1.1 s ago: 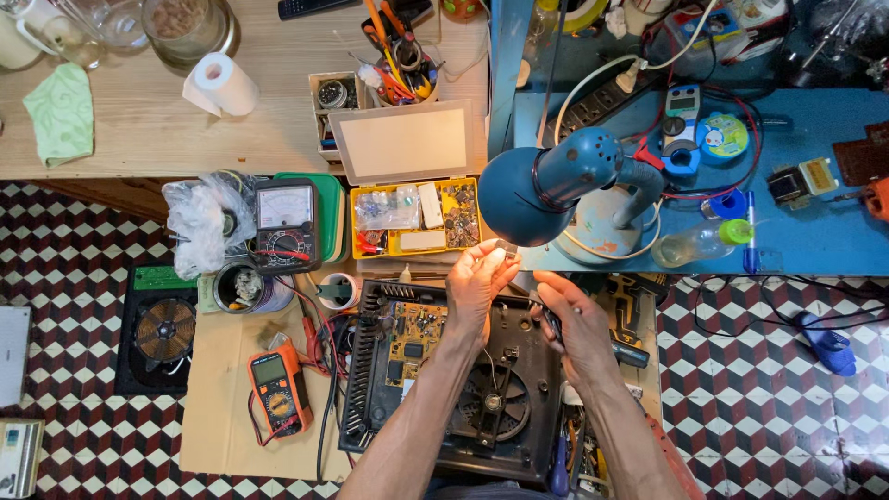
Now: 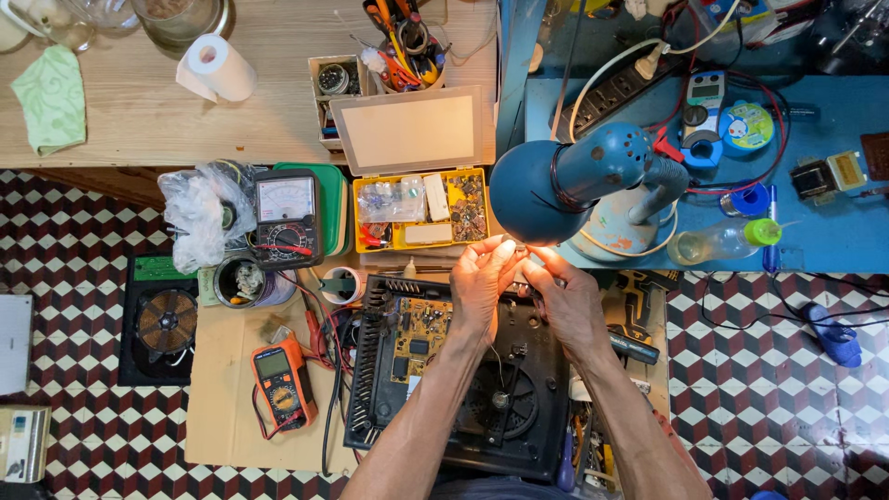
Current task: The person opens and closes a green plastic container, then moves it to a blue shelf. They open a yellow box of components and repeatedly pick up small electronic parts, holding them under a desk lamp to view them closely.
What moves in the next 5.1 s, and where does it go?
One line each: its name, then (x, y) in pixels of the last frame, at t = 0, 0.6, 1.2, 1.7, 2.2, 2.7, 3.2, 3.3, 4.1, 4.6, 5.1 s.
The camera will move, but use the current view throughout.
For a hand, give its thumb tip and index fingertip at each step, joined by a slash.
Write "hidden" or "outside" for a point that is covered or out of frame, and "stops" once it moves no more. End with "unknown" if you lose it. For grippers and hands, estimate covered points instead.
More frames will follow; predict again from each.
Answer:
slim black-handled tool: (539, 301) (532, 304) (531, 306) (531, 305) (531, 306) (531, 307) (531, 308) (531, 309) (528, 307) (527, 308) (563, 312)
right hand: (529, 268)/(523, 248) (521, 268)/(519, 242) (519, 268)/(517, 242) (519, 268)/(517, 242) (519, 268)/(518, 242) (519, 268)/(517, 243) (518, 269)/(516, 243) (518, 269)/(515, 243) (515, 269)/(513, 247) (514, 269)/(513, 246) (560, 285)/(551, 273)

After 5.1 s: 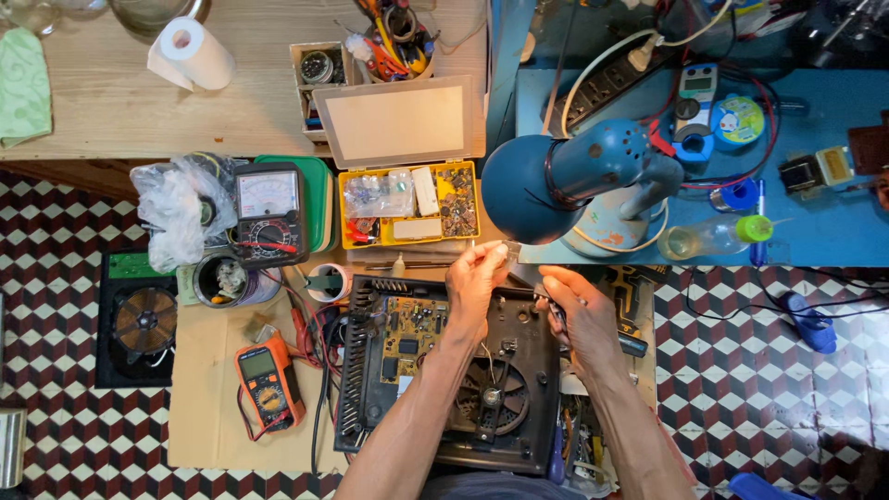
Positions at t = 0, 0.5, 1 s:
small electronic component: (511, 251) (533, 246) (545, 251)
slim black-handled tool: (553, 308) (581, 330) (559, 333)
left hand: (500, 250)/(501, 246) (529, 236)/(521, 240) (533, 318)/(534, 297)
right hand: (550, 282)/(541, 269) (583, 303)/(570, 299) (556, 308)/(542, 300)

